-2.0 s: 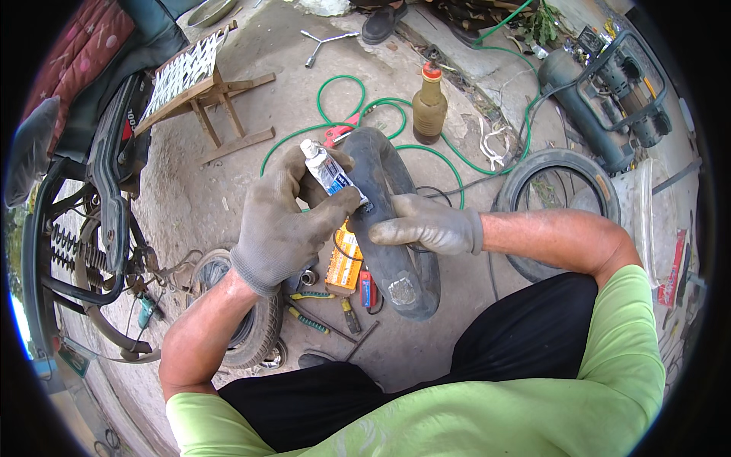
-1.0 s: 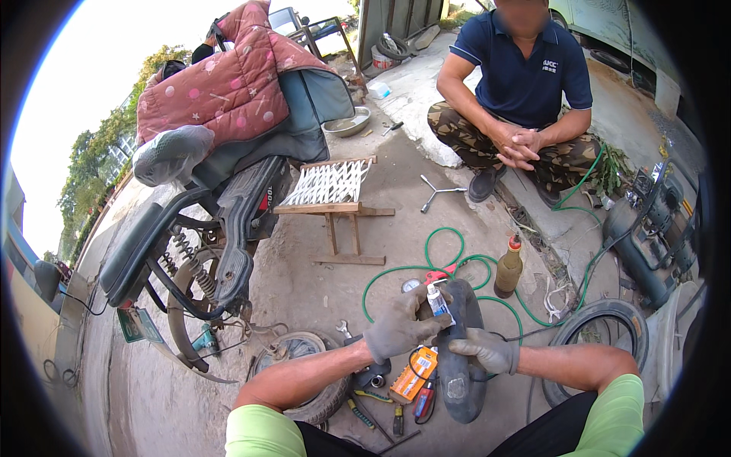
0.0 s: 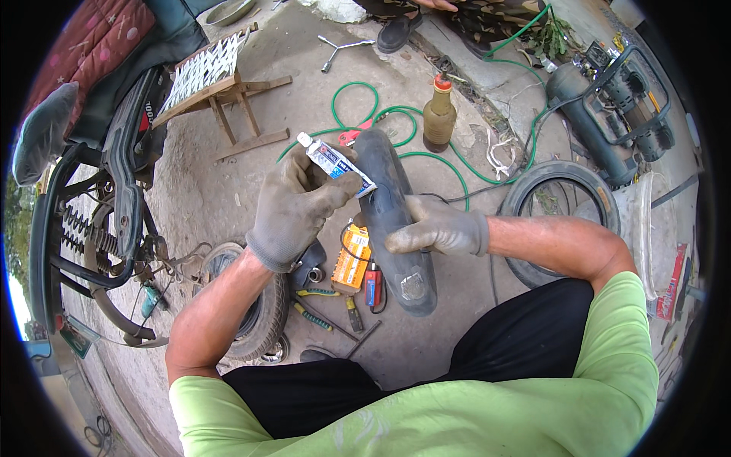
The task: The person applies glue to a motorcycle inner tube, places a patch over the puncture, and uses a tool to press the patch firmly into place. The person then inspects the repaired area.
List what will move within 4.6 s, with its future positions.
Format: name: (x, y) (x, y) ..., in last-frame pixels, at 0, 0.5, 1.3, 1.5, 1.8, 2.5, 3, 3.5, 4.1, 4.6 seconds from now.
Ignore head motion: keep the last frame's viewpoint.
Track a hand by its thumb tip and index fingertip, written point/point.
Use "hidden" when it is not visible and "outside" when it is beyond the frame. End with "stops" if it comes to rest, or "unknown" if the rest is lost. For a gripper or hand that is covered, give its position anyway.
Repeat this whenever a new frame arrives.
white and blue glue tube: (336, 165) (331, 168) (338, 173) (331, 166) (337, 168) (343, 169) (355, 183) (341, 180) (334, 172) (345, 167)
left hand: (353, 182)/(347, 156) (348, 183)/(344, 158) (357, 196)/(348, 165) (352, 185)/(343, 158) (357, 187)/(346, 163) (360, 195)/(350, 170) (370, 210)/(363, 183) (359, 202)/(349, 173) (350, 189)/(341, 170) (357, 192)/(347, 172)
right hand: (384, 244)/(360, 221) (387, 243)/(359, 214) (385, 240)/(360, 213) (383, 246)/(359, 217) (380, 258)/(358, 227) (373, 264)/(360, 236) (372, 263)/(367, 251) (375, 256)/(362, 233) (374, 252)/(360, 229) (369, 268)/(358, 240)

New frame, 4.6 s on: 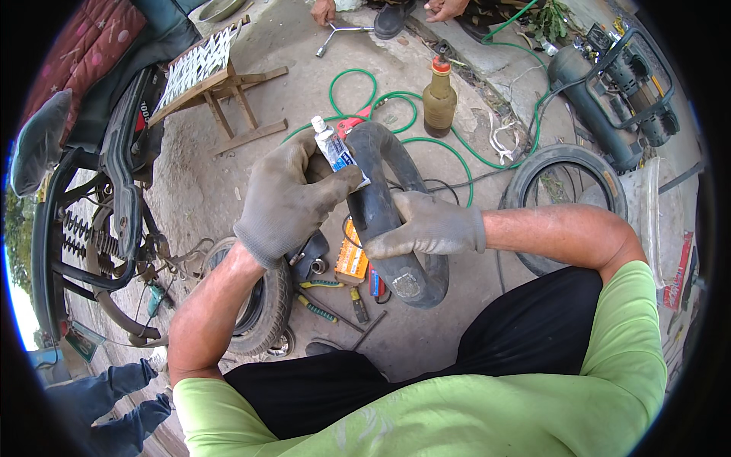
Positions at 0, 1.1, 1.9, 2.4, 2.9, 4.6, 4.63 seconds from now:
gray rubber inner tube: (393, 213) (393, 212) (393, 208) (391, 209) (415, 205) (388, 213) (389, 213)
white and blue glue tube: (339, 154) (326, 152) (344, 183) (330, 180) (323, 165) (295, 226) (294, 226)
left hand: (353, 180)/(342, 159) (340, 175)/(331, 152) (358, 207)/(351, 179) (341, 199)/(340, 176) (323, 173)/(321, 165) (306, 226)/(302, 230) (306, 226)/(302, 230)
right hand: (368, 259)/(357, 230) (370, 253)/(359, 225) (372, 243)/(360, 221) (371, 227)/(369, 224) (368, 241)/(373, 240) (380, 226)/(366, 207) (381, 224)/(366, 206)

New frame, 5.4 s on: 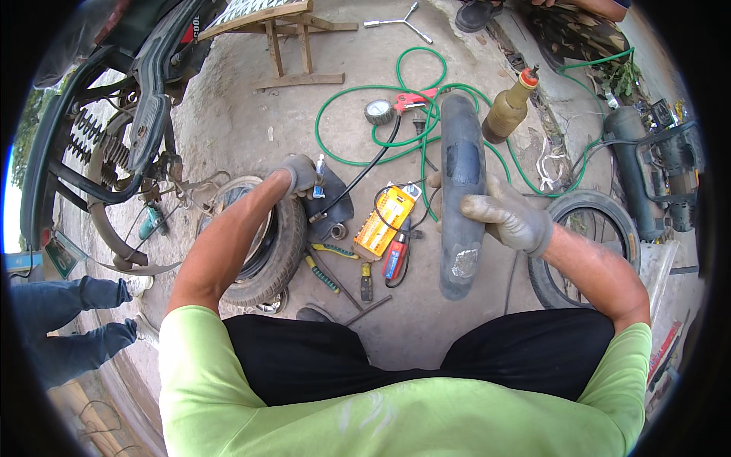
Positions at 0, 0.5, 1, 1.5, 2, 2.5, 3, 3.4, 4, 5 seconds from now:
gray rubber inner tube: (463, 194) (465, 196) (468, 193) (483, 202) (486, 209) (499, 196) (485, 192) (494, 182) (499, 182) (476, 195)
orange patch box: (384, 223) (384, 223) (384, 223) (384, 223) (385, 225) (378, 228) (354, 217) (393, 215) (409, 209) (440, 219)
left hand: (323, 182)/(313, 192) (314, 171)/(310, 165) (350, 159)/(335, 165) (384, 223)/(363, 209) (378, 227)/(372, 214) (371, 233)/(371, 222) (351, 221)/(348, 215) (379, 228)/(381, 209) (382, 218)/(379, 205) (436, 229)/(428, 215)
right hand: (462, 203)/(435, 181) (466, 208)/(438, 184) (478, 207)/(439, 177) (514, 240)/(449, 184) (487, 217)/(458, 184) (504, 170)/(455, 189) (496, 170)/(473, 177) (498, 132)/(446, 160) (489, 137)/(437, 161) (461, 178)/(437, 169)

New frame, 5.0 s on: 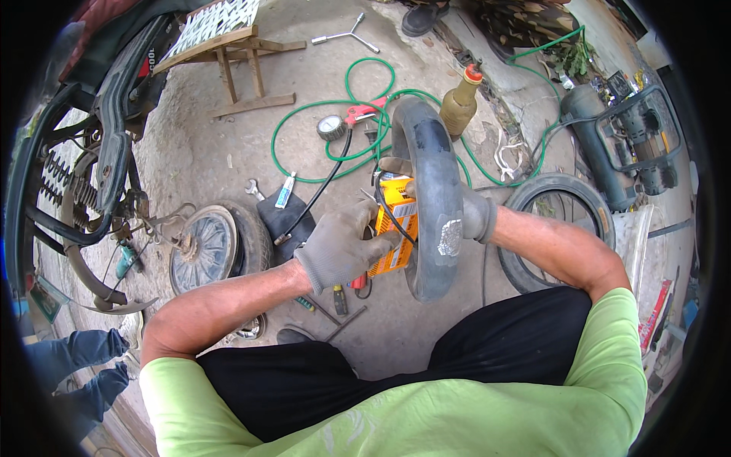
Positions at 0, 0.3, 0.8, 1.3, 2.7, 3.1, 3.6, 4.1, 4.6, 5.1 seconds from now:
gray rubber inner tube: (432, 197) (431, 197) (428, 209) (421, 209) (418, 213) (419, 210) (419, 210) (385, 229) (352, 231) (350, 241)
orange patch box: (394, 226) (401, 234) (412, 250) (410, 257) (364, 236) (331, 236) (325, 232) (314, 215) stops
small foil-backed tire patch: hidden (374, 197) (379, 221) (382, 231) (372, 231) (330, 232) hidden hidden hidden hidden
left hand: (395, 236)/(386, 223) (381, 217)/(378, 218) (373, 208)/(373, 216) (377, 222)/(371, 228) (366, 235)/(362, 235) (331, 230)/(327, 234) (313, 218)/(314, 216) (353, 236)/(360, 226) (309, 246)/(308, 234) (301, 257)/(298, 247)
right hand: (414, 183)/(391, 177) (416, 193)/(389, 171) (412, 208)/(382, 181) (409, 227)/(386, 189) (407, 232)/(382, 200) (408, 216)/(385, 191) (409, 221)/(386, 191) (394, 235)/(380, 221) (389, 266)/(380, 262) (374, 276)/(369, 269)

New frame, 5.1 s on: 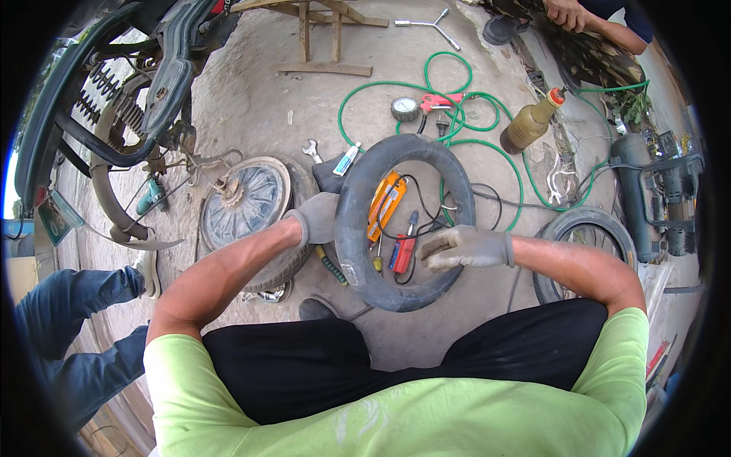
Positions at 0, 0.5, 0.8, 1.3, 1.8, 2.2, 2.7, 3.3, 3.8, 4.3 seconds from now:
gray rubber inner tube: (403, 223) (433, 220) (426, 220) (432, 220) (463, 203) (490, 195) (497, 203) (515, 197) (518, 202) (504, 197)
small foil-backed tire patch: hidden hidden hidden hidden hidden hidden (465, 140) (481, 122) (461, 127) hidden
left hand: (351, 228)/(348, 218) (409, 216)/(414, 209) (397, 213)/(399, 205) (395, 221)/(395, 218) (456, 186)/(454, 155) (486, 185)/(491, 146) (504, 215)/(505, 166) (486, 153)/(497, 141) (464, 177)/(483, 151) (501, 162)/(490, 129)
right hand: (428, 262)/(419, 255) (413, 240)/(405, 232) (407, 222)/(403, 224) (410, 232)/(408, 230) (451, 157)/(441, 156) (475, 141)/(466, 142) (475, 146)/(459, 154) (493, 131)/(471, 136) (466, 131)/(450, 145) (474, 122)/(459, 119)

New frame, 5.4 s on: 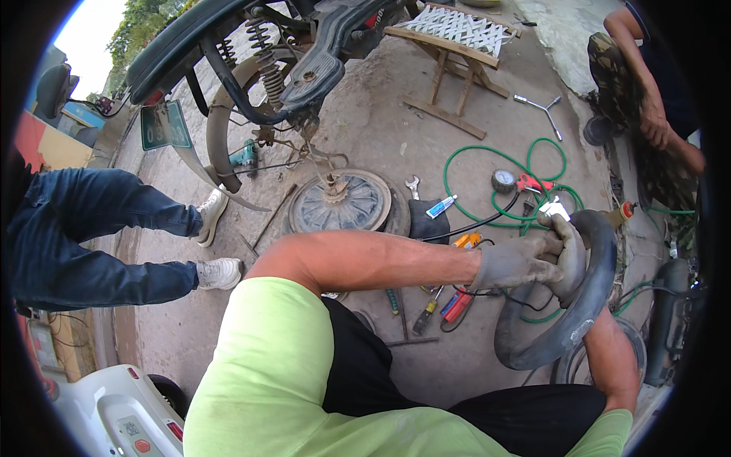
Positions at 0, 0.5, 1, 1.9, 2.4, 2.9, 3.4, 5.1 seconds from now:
gray rubber inner tube: (560, 290) (575, 295) (580, 304) (568, 305) (565, 305) (565, 305) (566, 304) (515, 307)
small foil-backed tire patch: (554, 211) (561, 222) (543, 229) (509, 239) (516, 237) (518, 236) (512, 236) (562, 250)
left hand: (558, 279)/(566, 256) (509, 265)/(515, 252) (436, 211)/(449, 217) (508, 239)/(501, 241) (509, 238)/(510, 235) (511, 237)/(509, 236) (499, 240)/(497, 237) (549, 235)/(551, 239)
right hand: (560, 219)/(544, 224) (562, 224)/(546, 236) (545, 235)/(530, 248) (518, 247)/(507, 257) (521, 240)/(512, 249) (523, 240)/(515, 250) (516, 242)/(509, 251) (465, 300)/(470, 293)

